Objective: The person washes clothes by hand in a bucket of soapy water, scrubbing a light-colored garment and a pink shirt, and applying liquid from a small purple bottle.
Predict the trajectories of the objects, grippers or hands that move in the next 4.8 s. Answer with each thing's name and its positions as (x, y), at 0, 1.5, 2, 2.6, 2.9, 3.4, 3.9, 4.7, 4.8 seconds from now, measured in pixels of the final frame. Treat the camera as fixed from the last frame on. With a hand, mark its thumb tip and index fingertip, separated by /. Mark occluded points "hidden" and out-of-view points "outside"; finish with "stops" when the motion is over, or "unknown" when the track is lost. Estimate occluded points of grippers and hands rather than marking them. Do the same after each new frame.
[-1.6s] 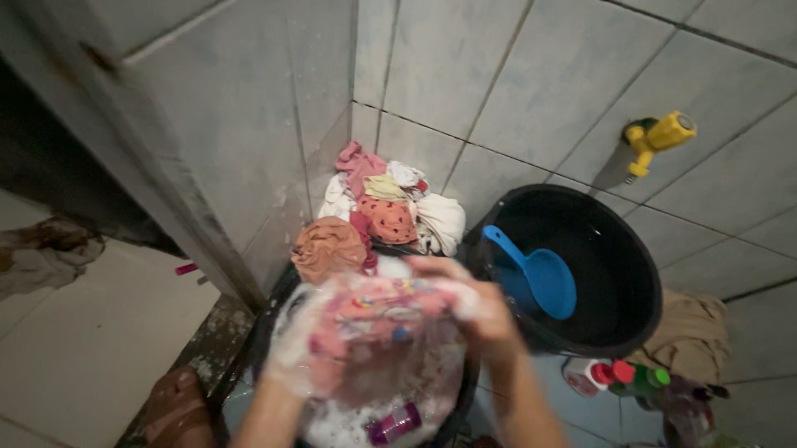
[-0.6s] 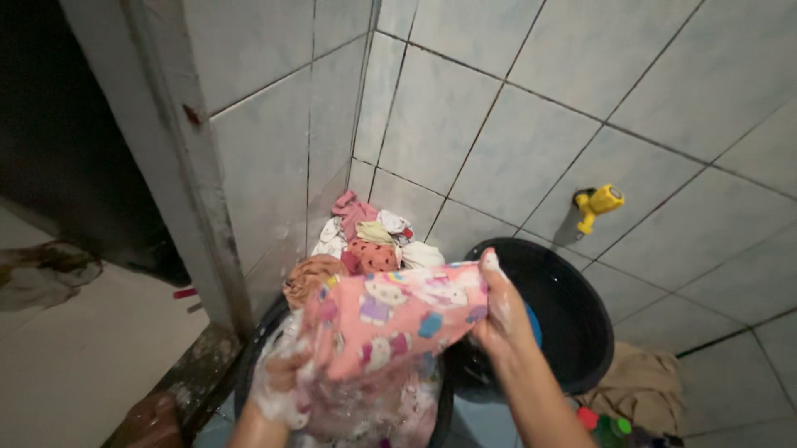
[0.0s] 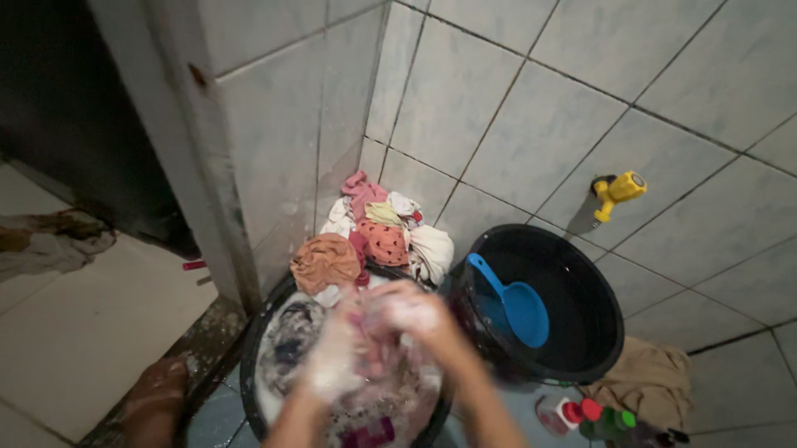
pink cartoon-print garment: (377, 339) (385, 312) (386, 321) (398, 349) (388, 350) (370, 323) (392, 362) (388, 331) (377, 347)
left hand: (367, 318)/(382, 311) (343, 265)/(365, 272) (352, 293)/(367, 289) (390, 341)/(404, 339) (386, 352)/(389, 338) (317, 266)/(343, 264) (395, 328)/(415, 328) (366, 308)/(373, 300) (358, 304)/(363, 298)
right hand: (368, 343)/(378, 338) (431, 294)/(419, 280) (400, 321)/(394, 313) (400, 314)/(395, 299) (422, 326)/(412, 322) (415, 347)/(398, 330) (400, 292)/(403, 286) (435, 295)/(416, 284) (400, 313)/(384, 302)

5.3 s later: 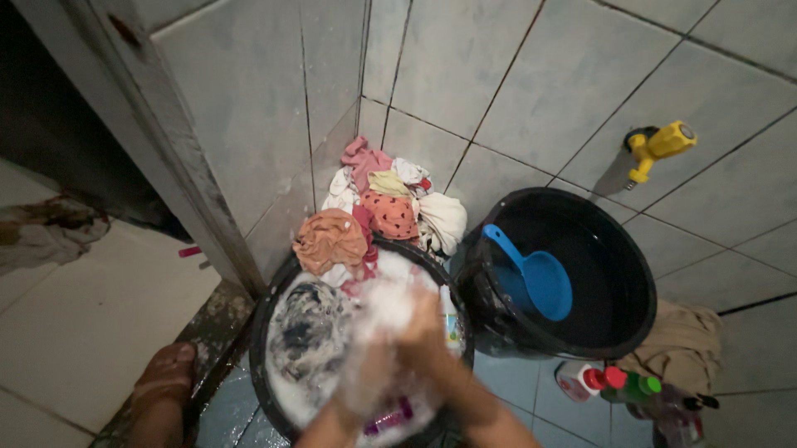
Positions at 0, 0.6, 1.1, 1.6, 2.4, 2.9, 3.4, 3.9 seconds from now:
pink cartoon-print garment: (386, 330) (370, 340) (401, 319) (373, 347) (393, 349) (391, 340) (392, 315) (383, 324)
left hand: (392, 316)/(410, 312) (378, 300)/(402, 299) (374, 298)/(394, 289) (383, 325)/(382, 304) (364, 322)/(373, 313) (373, 317)/(392, 310) (352, 299)/(367, 295) (337, 291)/(357, 288)
right hand: (382, 311)/(379, 295) (381, 318)/(378, 319) (425, 278)/(406, 281) (361, 355)/(374, 341) (391, 324)/(388, 323) (400, 302)/(404, 305) (425, 286)/(389, 285) (393, 359)/(378, 324)

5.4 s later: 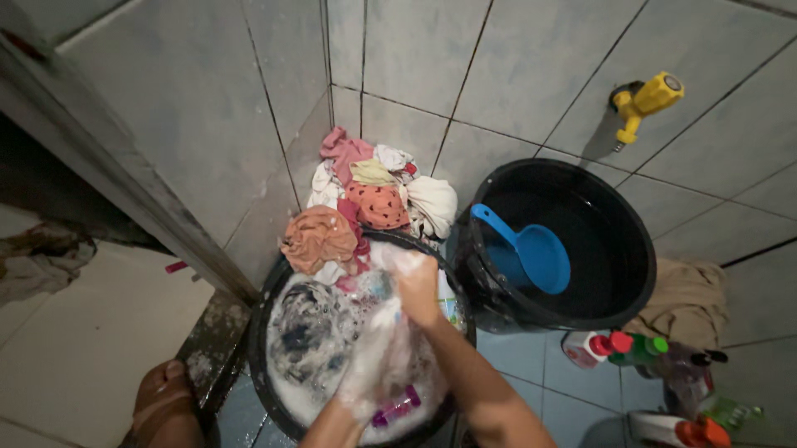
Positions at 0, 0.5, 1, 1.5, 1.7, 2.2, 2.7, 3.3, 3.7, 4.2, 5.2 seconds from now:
pink cartoon-print garment: (398, 326) (382, 315) (375, 311) (384, 334) (393, 327) (360, 331) (373, 325) (361, 353) (399, 315) (381, 313) (398, 316)
left hand: (388, 309)/(399, 320) (370, 305)/(379, 279) (323, 280)/(344, 284) (388, 318)/(401, 318) (386, 310)/(403, 324) (365, 335)/(373, 306) (344, 321)/(358, 313) (381, 330)/(388, 311) (344, 345)/(358, 318) (349, 326)/(363, 291) (388, 321)/(407, 301)
right hand: (393, 266)/(396, 272) (379, 307)/(369, 273) (419, 324)/(408, 312) (373, 276)/(385, 271) (391, 290)/(389, 271) (368, 360)/(348, 322) (411, 328)/(387, 302) (350, 339)/(356, 337) (416, 243)/(421, 255) (407, 306)/(384, 282) (425, 260)/(421, 256)

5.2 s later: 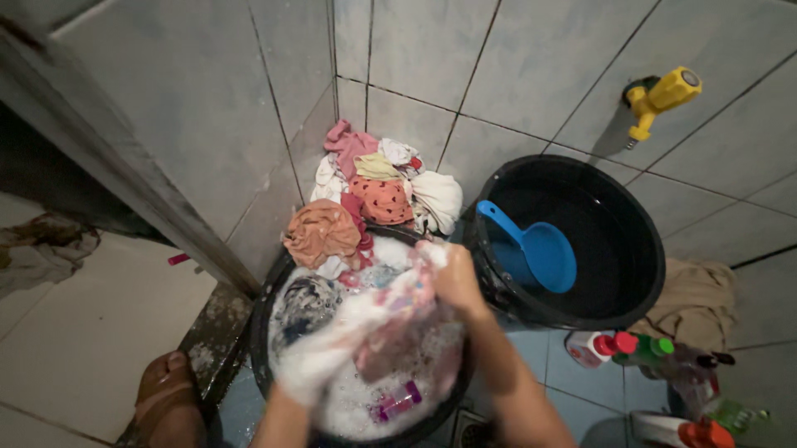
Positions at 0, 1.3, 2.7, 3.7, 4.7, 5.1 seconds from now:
pink cartoon-print garment: (396, 314) (382, 319) (375, 330) (387, 292) (377, 290) (387, 332)
left hand: (386, 319)/(405, 298) (393, 324)/(403, 315) (399, 347)/(391, 307) (346, 279)/(376, 279) (334, 283)/(339, 288) (385, 304)/(405, 316)
right hand: (424, 256)/(420, 252) (356, 290)/(365, 287) (359, 284)/(365, 280) (440, 274)/(387, 260) (389, 309)/(377, 290) (363, 291)/(365, 286)

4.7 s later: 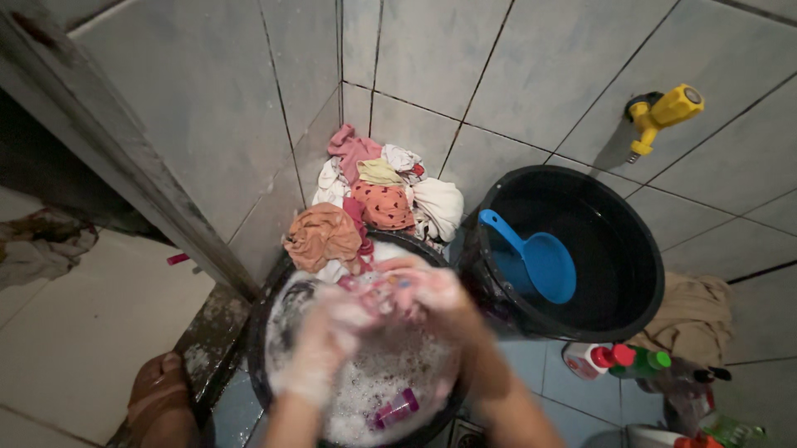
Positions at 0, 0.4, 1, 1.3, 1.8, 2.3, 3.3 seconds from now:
pink cartoon-print garment: (386, 296) (394, 338) (381, 318) (406, 304) (418, 309) (390, 353) (380, 294)
left hand: (344, 287)/(348, 293) (393, 310)/(413, 323) (354, 293)/(367, 292) (390, 285)/(400, 275) (431, 272)/(465, 278) (377, 323)/(393, 323) (378, 227)/(397, 209)
right hand: (397, 315)/(386, 296) (372, 297)/(373, 292) (429, 297)/(423, 307) (447, 298)/(442, 301) (461, 276)/(455, 216) (424, 375)/(412, 348) (422, 319)/(420, 302)

